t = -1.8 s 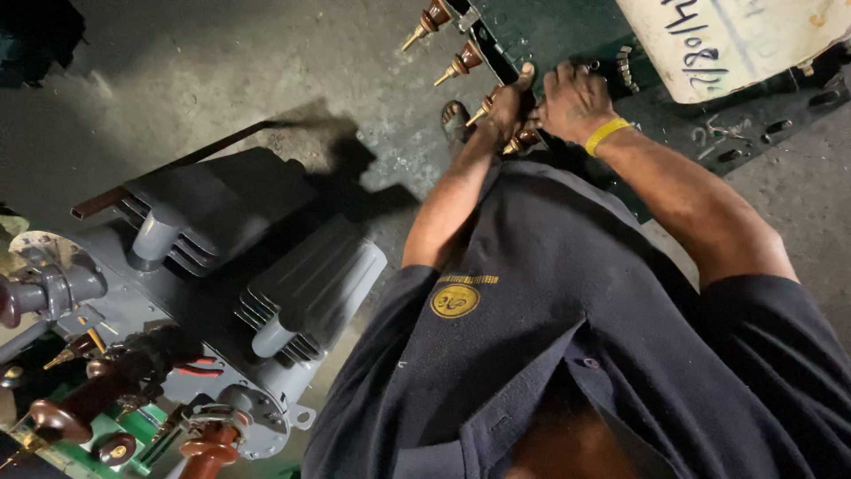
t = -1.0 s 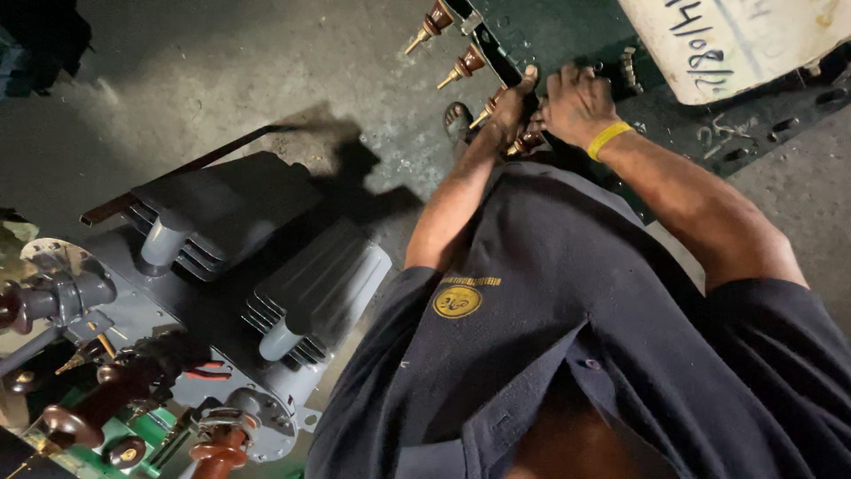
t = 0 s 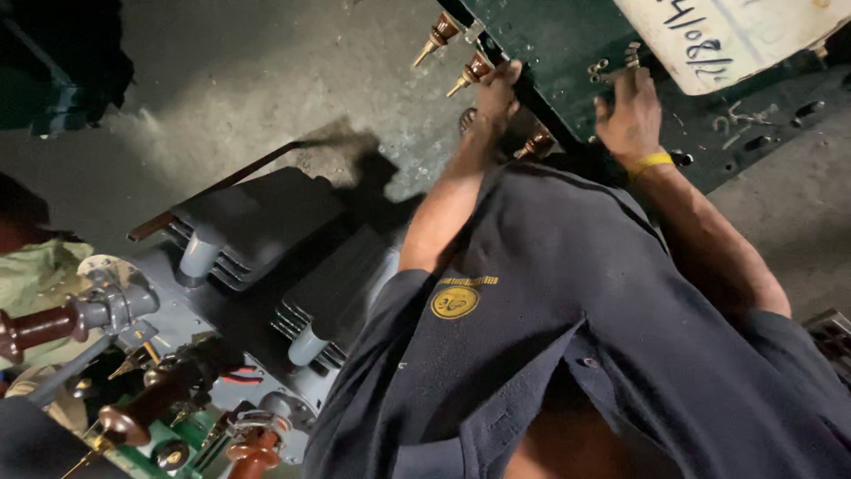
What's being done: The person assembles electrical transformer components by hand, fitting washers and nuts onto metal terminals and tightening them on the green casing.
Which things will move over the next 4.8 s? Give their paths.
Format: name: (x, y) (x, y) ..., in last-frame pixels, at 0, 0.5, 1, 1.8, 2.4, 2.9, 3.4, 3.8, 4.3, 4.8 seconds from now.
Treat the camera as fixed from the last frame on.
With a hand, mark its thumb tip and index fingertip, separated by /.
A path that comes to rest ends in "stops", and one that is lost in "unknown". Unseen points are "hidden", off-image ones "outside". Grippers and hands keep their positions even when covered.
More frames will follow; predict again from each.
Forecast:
small metal nut: hidden hidden hidden (532, 66) (531, 61) (526, 57) stops
left hand: (516, 64)/(519, 67) (512, 74)/(520, 85) (515, 100)/(527, 86) (512, 49)/(542, 55) (495, 36)/(527, 37) (496, 25)/(526, 37) (494, 30)/(520, 55) (490, 34)/(518, 69) (503, 31)/(513, 65) (517, 28)/(517, 58)
right hand: (600, 103)/(612, 84) (595, 92)/(599, 83) (521, 116)/(526, 105) (531, 72)/(536, 57) (534, 73)/(532, 57) (526, 71)/(530, 57) (518, 70)/(531, 54) (523, 71)/(540, 58) (538, 71)/(533, 56) (535, 80)/(541, 61)

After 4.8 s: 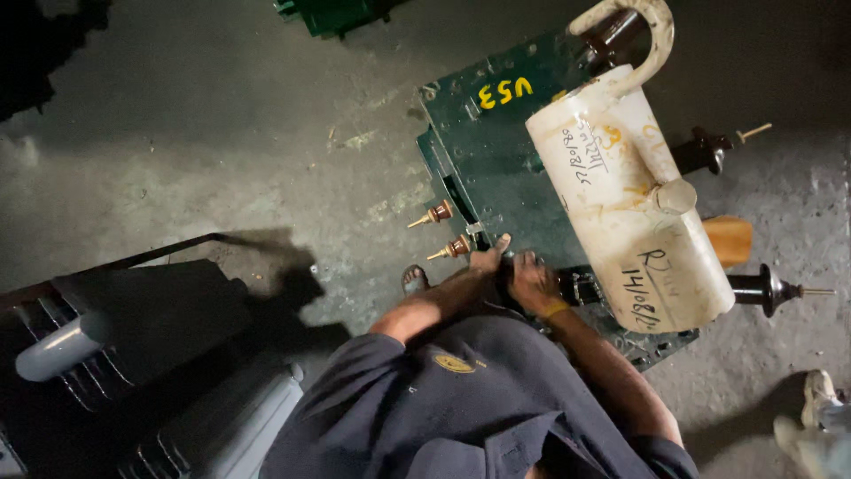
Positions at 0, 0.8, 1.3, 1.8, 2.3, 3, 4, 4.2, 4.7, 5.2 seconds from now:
left hand: (508, 236)/(497, 252) (508, 236)/(505, 253) (508, 236)/(490, 255) (505, 237)/(494, 258) (509, 232)/(505, 237) (517, 235)/(509, 244) (515, 233)/(502, 242) (517, 236)/(508, 242) (512, 233)/(510, 250) (513, 236)/(511, 256)

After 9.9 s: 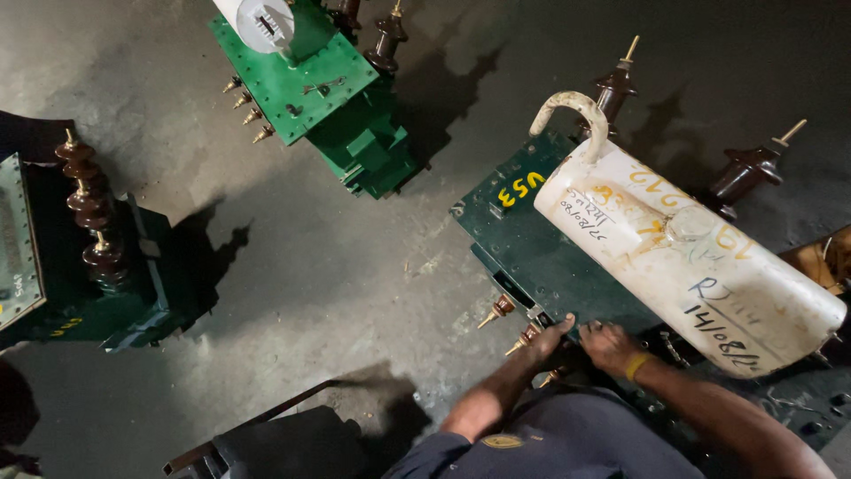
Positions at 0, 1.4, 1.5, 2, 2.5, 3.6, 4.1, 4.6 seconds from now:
left hand: (574, 312)/(593, 332) (570, 318)/(562, 325) (566, 319)/(561, 329) (550, 316)/(548, 322) (553, 311)/(557, 311) (549, 309)/(545, 309) (555, 340)/(556, 318) (558, 361)/(571, 353)
right hand: (587, 341)/(585, 332) (590, 346)/(592, 344) (589, 347)/(589, 340) (714, 440)/(721, 428) outside (653, 397)/(661, 381) (652, 369)/(657, 362) (558, 363)/(554, 356)

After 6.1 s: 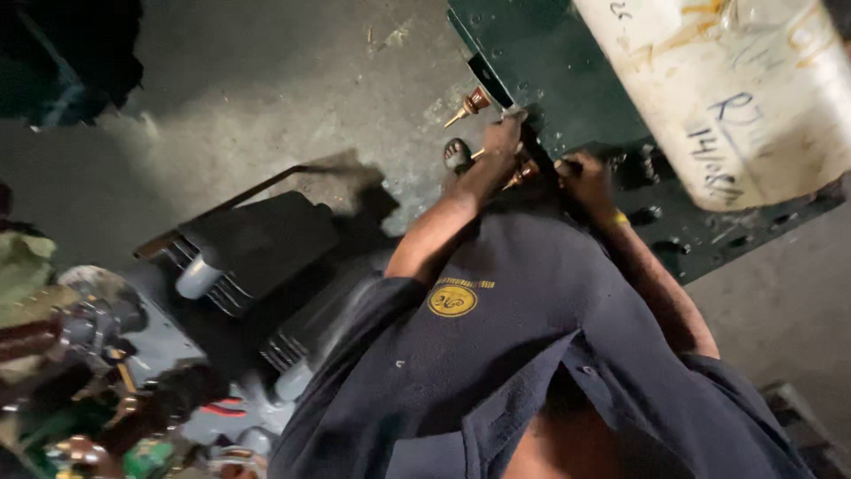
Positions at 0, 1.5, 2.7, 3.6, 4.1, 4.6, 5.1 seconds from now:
small metal nut: (561, 164) (538, 109) stops
left hand: (524, 115)/(525, 128) (511, 94)/(526, 106) (508, 98)/(515, 118) (512, 98)/(519, 111) (515, 103)/(522, 113) (527, 114)/(531, 103) (526, 112)/(524, 109)
right hand: (558, 163)/(564, 157) (544, 118)/(546, 106) (535, 111)/(554, 104) stops

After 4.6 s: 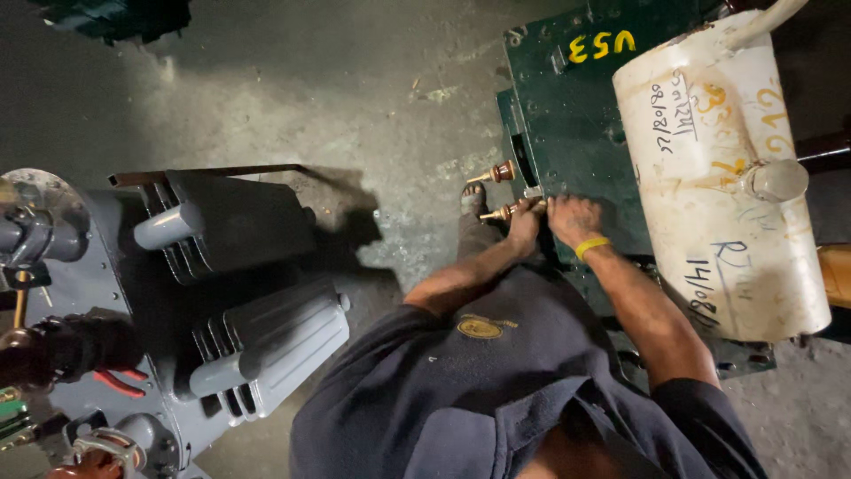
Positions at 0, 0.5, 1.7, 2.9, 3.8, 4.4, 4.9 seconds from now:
left hand: (544, 200)/(549, 193) (544, 197)/(542, 195) (542, 206)/(537, 200) (549, 211)/(536, 198) (544, 217)/(535, 202) (539, 217)/(533, 202) (543, 162)/(537, 163)
right hand: (550, 204)/(565, 203) (550, 200)/(564, 199) (550, 204)/(565, 199) (550, 207)/(564, 189) (552, 211)/(563, 202) (566, 204)/(572, 213) (608, 300)/(611, 306)

